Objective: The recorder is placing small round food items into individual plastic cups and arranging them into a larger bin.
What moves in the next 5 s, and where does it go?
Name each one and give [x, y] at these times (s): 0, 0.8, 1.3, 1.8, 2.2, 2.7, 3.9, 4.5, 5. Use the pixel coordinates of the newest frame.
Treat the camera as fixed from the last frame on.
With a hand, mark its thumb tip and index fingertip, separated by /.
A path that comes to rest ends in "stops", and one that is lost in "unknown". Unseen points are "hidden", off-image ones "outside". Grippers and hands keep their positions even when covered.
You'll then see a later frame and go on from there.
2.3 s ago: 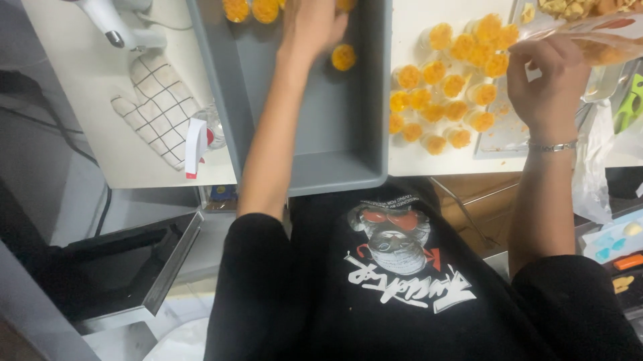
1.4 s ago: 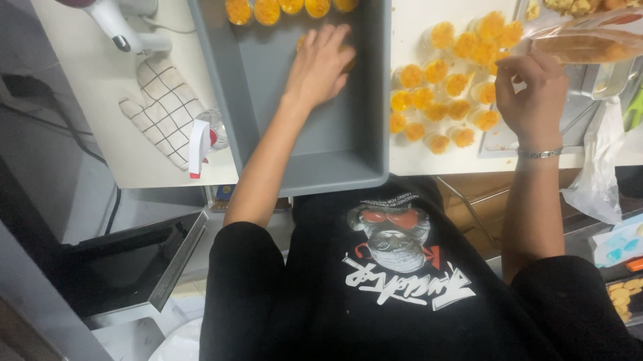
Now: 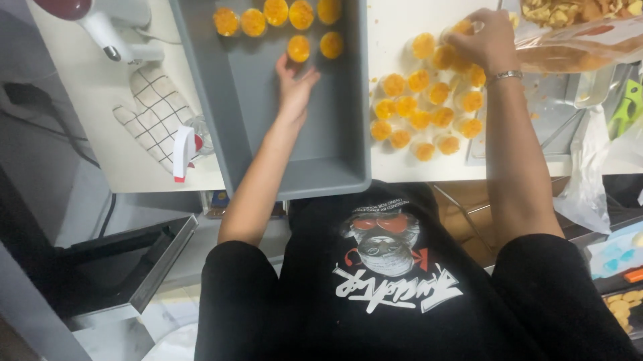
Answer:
cup with orange-topped cake: [298, 48] [282, 32] stops
cup with orange-topped cake: [476, 28] [442, 0] [327, 33] [275, 49] [271, 41] [267, 38] [259, 36] stops
cup with orange-topped cake: [462, 30] [418, 5] [247, 64] [251, 46] [246, 40] [246, 40] [249, 34] [245, 35] [243, 34]
left hand: [315, 76]/[287, 53] [282, 78]/[272, 66] [246, 85]/[262, 74] [237, 58]/[248, 57] [264, 72]/[259, 56] [281, 74]/[257, 38] [264, 60]/[234, 29] [259, 56]/[238, 25] [256, 55]/[245, 26]
right hand: [449, 37]/[470, 23] [404, 20]/outside [249, 82]/[249, 55] [439, 21]/[458, 0] [460, 30]/[463, 13] [455, 38]/[456, 25] [456, 42]/[455, 26] [455, 45]/[455, 31] [455, 49]/[456, 35]

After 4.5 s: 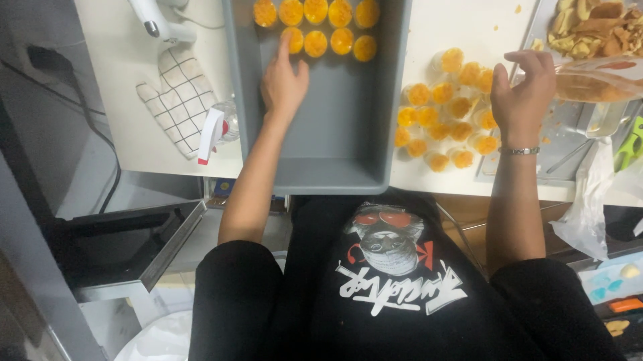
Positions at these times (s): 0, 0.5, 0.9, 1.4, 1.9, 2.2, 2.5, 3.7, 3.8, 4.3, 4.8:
cup with orange-topped cake: [451, 61] [451, 61] [451, 61] [451, 61] [451, 61] [451, 61] [451, 61] [425, 39] [349, 37] [307, 44] [267, 51]
cup with orange-topped cake: [470, 74] [470, 74] [470, 74] [470, 74] [470, 74] [470, 74] [470, 74] [512, 43] [473, 37] [407, 62] [353, 82]
left hand: [301, 62]/[287, 30] [299, 61]/[294, 31] [297, 54]/[295, 30] [297, 30]/[292, 27] [309, 30]/[309, 27] [307, 40]/[314, 33] [307, 30]/[308, 22] [413, 58]/[412, 24] [353, 57]/[330, 10] [261, 37]/[258, 38] [323, 66]/[319, 59]
right hand: [504, 76]/[507, 64] [503, 80]/[506, 67] [524, 81]/[528, 68] [521, 90]/[522, 79] [518, 91]/[519, 79] [517, 92]/[520, 80] [524, 90]/[527, 79] [509, 73]/[535, 50] [477, 68]/[499, 44] [336, 82]/[338, 75] [452, 77]/[461, 68]

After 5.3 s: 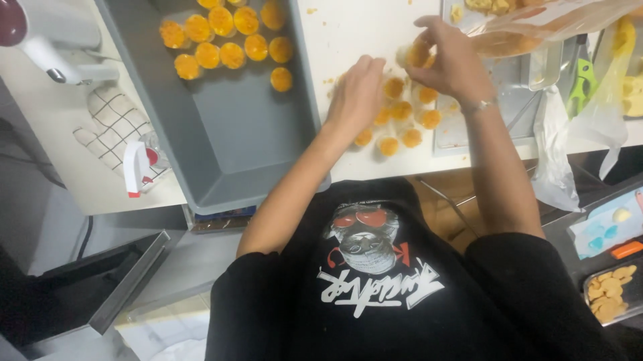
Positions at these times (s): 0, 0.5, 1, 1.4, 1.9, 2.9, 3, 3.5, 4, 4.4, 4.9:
cup with orange-topped cake: [417, 55] [400, 82] [396, 108] [393, 116] [390, 110] [247, 96] [228, 96] [260, 73] stops
cup with orange-topped cake: [434, 58] [434, 58] [434, 58] [434, 58] [434, 58] [434, 58] [434, 58] [426, 51] [345, 120] [346, 128] [297, 115]
left hand: [380, 82]/[383, 65] [404, 102]/[391, 62] [397, 125]/[379, 84] [400, 137]/[376, 88] [393, 133]/[379, 85] [270, 109]/[239, 82] [246, 105]/[218, 85] [268, 85]/[251, 64] [352, 135]/[339, 92] [348, 137]/[341, 103] [315, 130]/[296, 95]
right hand: [412, 68]/[417, 28] [393, 104]/[408, 67] [432, 124]/[413, 77] [432, 140]/[399, 95] [457, 154]/[424, 88] [456, 59]/[461, 40] [435, 67]/[450, 38] [424, 64]/[440, 37] [352, 133]/[354, 84] [361, 142]/[357, 90] [415, 93]/[420, 68]

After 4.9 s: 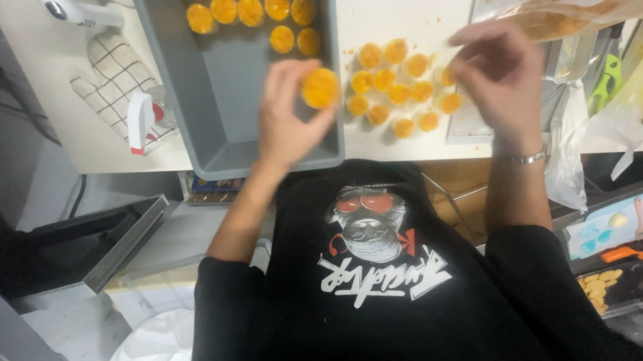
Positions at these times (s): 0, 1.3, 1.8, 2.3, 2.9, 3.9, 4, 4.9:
cup with orange-topped cake: [320, 88] [265, 47] stops
cup with orange-topped cake: [396, 51] [402, 93] [337, 81] [241, 59] stops
cup with orange-topped cake: [370, 55] [370, 55] [370, 55] [375, 58] [394, 111] [385, 140] [383, 145] [240, 83]
left hand: [333, 108]/[319, 67] [398, 112]/[390, 70] [351, 100]/[326, 60] [250, 66]/[229, 47] [397, 120]/[383, 80] [395, 154]/[392, 106] [394, 157]/[392, 107] [247, 88]/[229, 66]
right hand: [444, 78]/[453, 51] [401, 112]/[418, 70] [434, 86]/[442, 42] [366, 62]/[378, 40] [387, 123]/[405, 75] [426, 172]/[402, 113] [419, 175]/[391, 117] [389, 96]/[371, 71]

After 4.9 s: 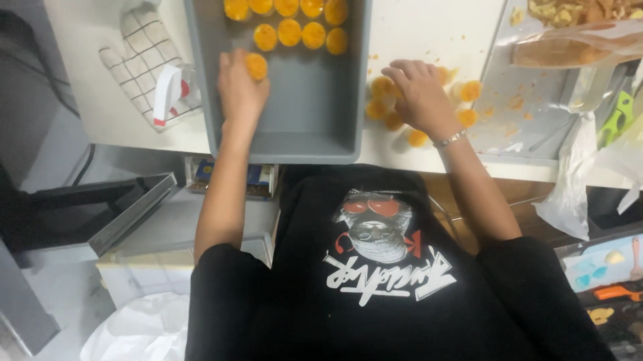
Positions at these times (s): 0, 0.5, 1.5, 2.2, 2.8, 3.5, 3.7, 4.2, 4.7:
cup with orange-topped cake: [255, 67] [244, 32] [240, 41] stops
cup with orange-topped cake: [381, 87] [396, 81] [411, 99] [288, 75] [311, 77] [334, 78] stops
cup with orange-topped cake: hidden hidden hidden [408, 91] [423, 87] [405, 109] [321, 80] [309, 71] [311, 76]
cup with orange-topped cake: [441, 76] [441, 76] [441, 76] [441, 76] [441, 76] [441, 76] [441, 76] [441, 73] [404, 105]
left hand: [261, 74]/[246, 50] [249, 42]/[232, 16] [412, 110]/[396, 72] [293, 82]/[281, 58] [337, 92]/[342, 52] [405, 130]/[395, 80] [335, 97]/[315, 62] [307, 85]/[298, 59] [402, 126]/[393, 78]
right hand: [401, 98]/[386, 71] [392, 94]/[393, 69] [416, 146]/[447, 79] [406, 103]/[408, 73] [418, 101]/[433, 69] [466, 115]/[477, 76] [457, 86]/[467, 59] [437, 86]/[450, 66] [422, 119]/[452, 74]

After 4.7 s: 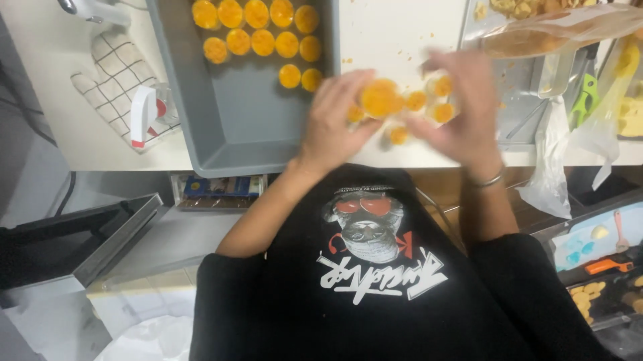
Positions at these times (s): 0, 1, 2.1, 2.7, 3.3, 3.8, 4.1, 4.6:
cup with orange-topped cake: [380, 98] [268, 78] stops
cup with orange-topped cake: [442, 87] [419, 93] [243, 81] stops
cup with orange-topped cake: [415, 101] hidden [407, 98] [234, 92] [226, 89] [219, 87] stops
cup with orange-topped cake: [394, 106] [394, 106] [394, 106] [394, 106] [397, 108] [340, 106] [296, 116] hidden
left hand: [381, 120]/[368, 74] [354, 114]/[349, 78] [313, 112]/[309, 75] [238, 104]/[222, 77] [237, 86]/[231, 63] [345, 126]/[333, 89] [297, 130]/[293, 102] [300, 115]/[310, 98]
right hand: [400, 112]/[423, 66] [419, 106]/[433, 78] [398, 112]/[411, 87] [402, 125]/[401, 91] [394, 119]/[394, 99] [381, 137]/[393, 95] [374, 141]/[379, 108] [373, 139]/[377, 114]

